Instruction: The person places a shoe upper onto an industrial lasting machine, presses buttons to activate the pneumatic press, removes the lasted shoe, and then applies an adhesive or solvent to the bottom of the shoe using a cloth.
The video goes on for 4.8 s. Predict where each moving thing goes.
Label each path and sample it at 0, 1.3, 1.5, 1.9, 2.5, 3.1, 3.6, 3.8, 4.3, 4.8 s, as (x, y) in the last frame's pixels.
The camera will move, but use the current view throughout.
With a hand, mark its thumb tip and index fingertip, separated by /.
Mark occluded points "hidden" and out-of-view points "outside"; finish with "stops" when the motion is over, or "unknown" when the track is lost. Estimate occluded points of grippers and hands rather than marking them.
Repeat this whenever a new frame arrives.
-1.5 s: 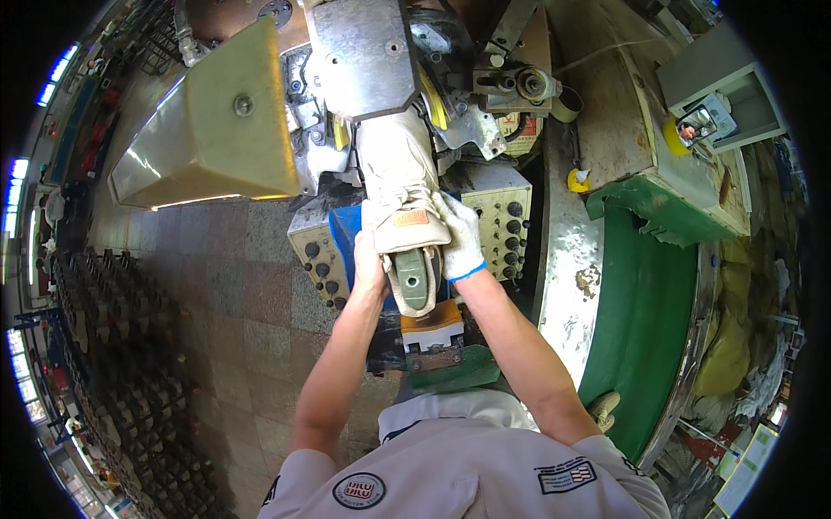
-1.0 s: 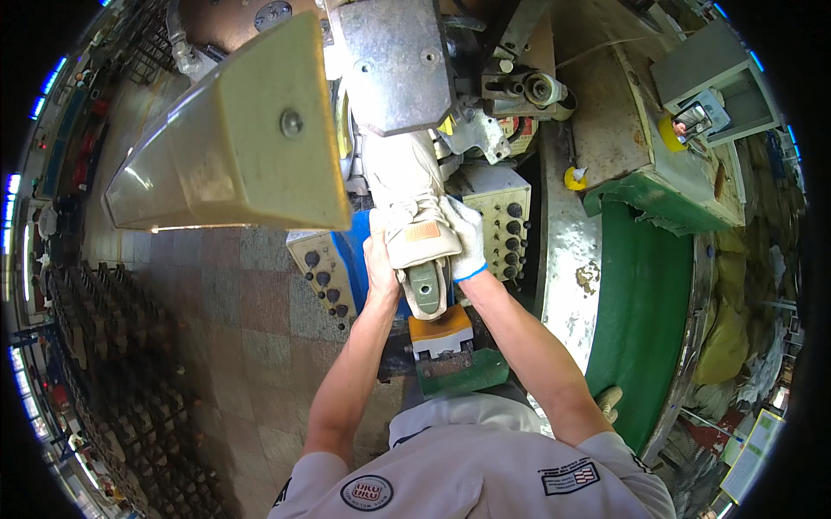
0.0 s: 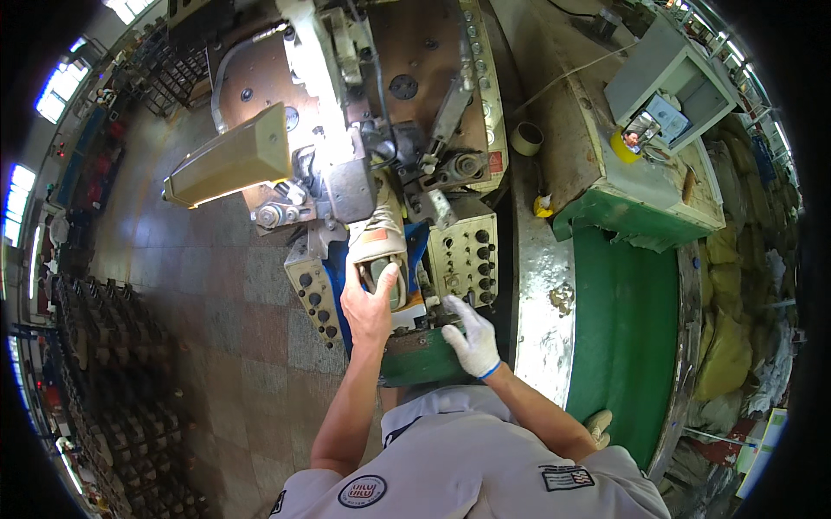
beige lace-up shoe on a green last: (378, 239) (362, 228) (412, 287) (503, 337) (586, 349) (603, 409) (599, 420) stops
left hand: (393, 264)/(368, 249) (386, 260)/(358, 247) (391, 303)/(400, 279) (419, 322)/(454, 322) (551, 299)/(544, 290) (435, 334)/(425, 322) (442, 329)/(429, 323) (453, 333)/(444, 326) (423, 309)/(411, 304) (416, 314)/(409, 312)
right hand: (444, 328)/(454, 299) (458, 290)/(450, 279) (486, 261)/(457, 251) (553, 281)/(512, 238) (594, 314)/(588, 278) (581, 407)/(591, 411) (552, 363)/(552, 363) (528, 354)/(526, 354) (598, 273)/(595, 274) (647, 217)/(650, 225)

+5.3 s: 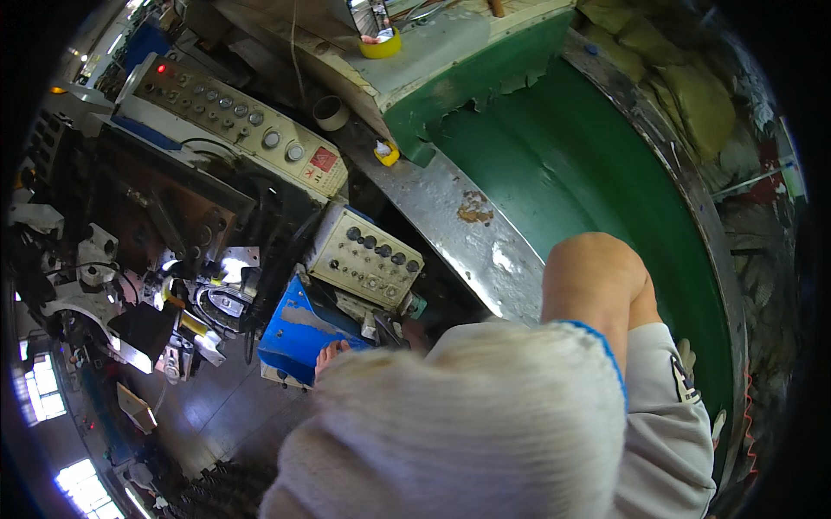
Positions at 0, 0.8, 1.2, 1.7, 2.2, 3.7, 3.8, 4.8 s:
right hand: outside (400, 117)/(403, 108) (420, 4)/(427, 3) outside outside (382, 291)/(381, 283) (377, 304)/(376, 292) (362, 353)/(357, 337)

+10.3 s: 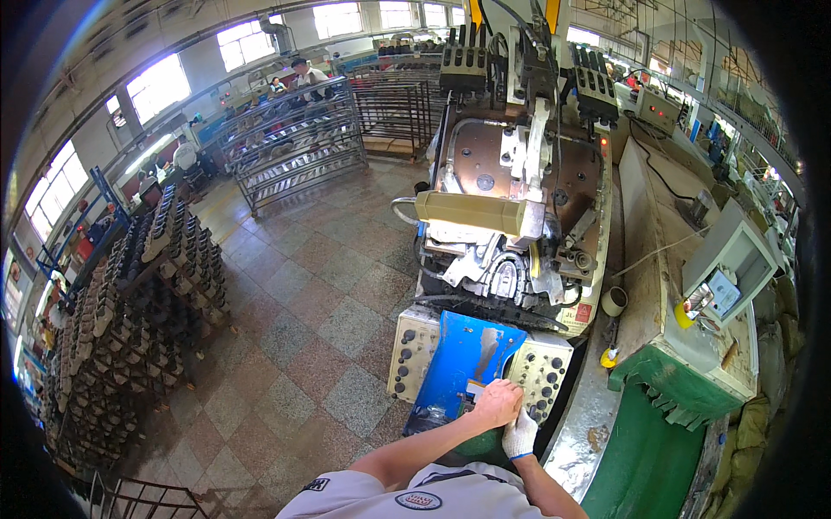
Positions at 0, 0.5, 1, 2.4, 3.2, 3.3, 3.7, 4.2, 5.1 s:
beige lace-up shoe on a green last: hidden hidden hidden hidden hidden hidden hidden (655, 432) (591, 417)
left hand: (520, 400)/(516, 399) (517, 403)/(514, 402) (515, 397)/(511, 397) (511, 392)/(507, 391) (488, 381)/(473, 381) (485, 380)/(472, 380) (487, 382)/(471, 380) (492, 381)/(477, 378) (519, 379)/(512, 381)
right hand: (508, 410)/(512, 401) (507, 412)/(511, 403) (503, 411)/(507, 406) (496, 407)/(499, 403) (595, 442)/(592, 443) (604, 452)/(601, 453) (656, 431)/(653, 439) (668, 425)/(664, 440) (609, 426)/(590, 413)

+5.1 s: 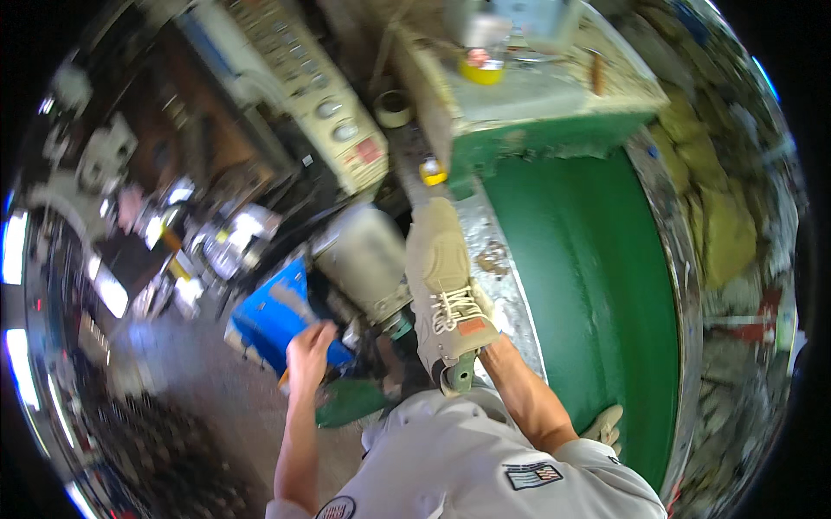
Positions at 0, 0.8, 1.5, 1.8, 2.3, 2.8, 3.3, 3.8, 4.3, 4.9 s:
beige lace-up shoe on a green last: (445, 288) (266, 311) (257, 295) (259, 295) (265, 296) (274, 314) (253, 308) (242, 315) (242, 300) (336, 341)
left hand: (326, 329)/(328, 328) (225, 300)/(221, 292) (237, 307)/(256, 291) (238, 306)/(259, 292) (240, 306)/(262, 291) (234, 326)/(253, 313) (271, 329)/(238, 326) (276, 332)/(248, 335) (269, 320)/(247, 320) (311, 378)/(343, 349)
right hand: (476, 286)/(442, 281) (268, 283)/(268, 277) (257, 271)/(259, 269) (259, 271)/(261, 268) (264, 269)/(264, 276) (310, 284)/(315, 276) (332, 373)/(327, 343) (327, 378)/(323, 349) (336, 364)/(338, 334) (348, 301)/(308, 275)

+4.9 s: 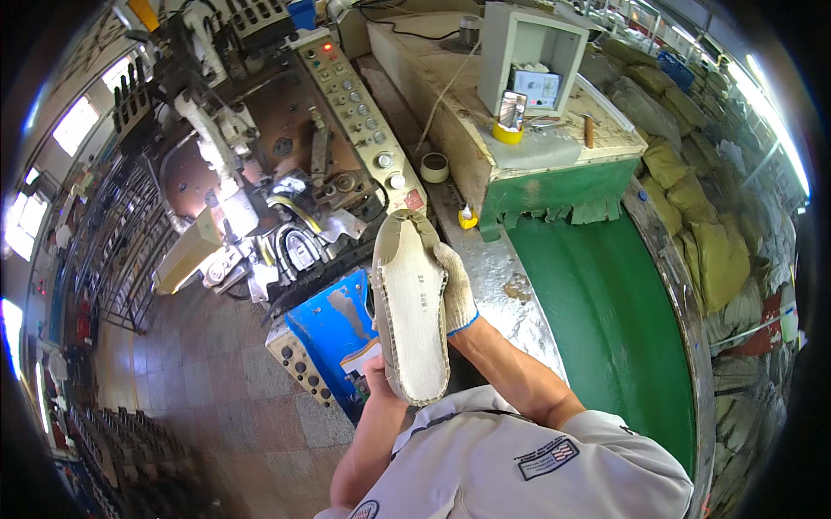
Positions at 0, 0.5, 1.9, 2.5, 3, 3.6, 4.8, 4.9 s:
beige lace-up shoe on a green last: (412, 305) (464, 321) hidden hidden (603, 365) stops
beige lace-up shoe on a green last: hidden hidden hidden (589, 236) (484, 288) (347, 296) (329, 288) (329, 288)
left hand: (378, 348)/(407, 327) (449, 247)/(456, 253) (380, 347)/(378, 345) (388, 340)/(380, 341) (404, 284)/(403, 285) (310, 293)/(303, 285) (308, 295)/(324, 287) (306, 296)/(327, 288)
right hand: (443, 245)/(407, 237) (489, 286)/(466, 251) (574, 239)/(583, 247) (588, 237)/(585, 235) (507, 282)/(488, 280) (364, 273)/(357, 270) (344, 270)/(337, 270) (342, 271)/(337, 271)

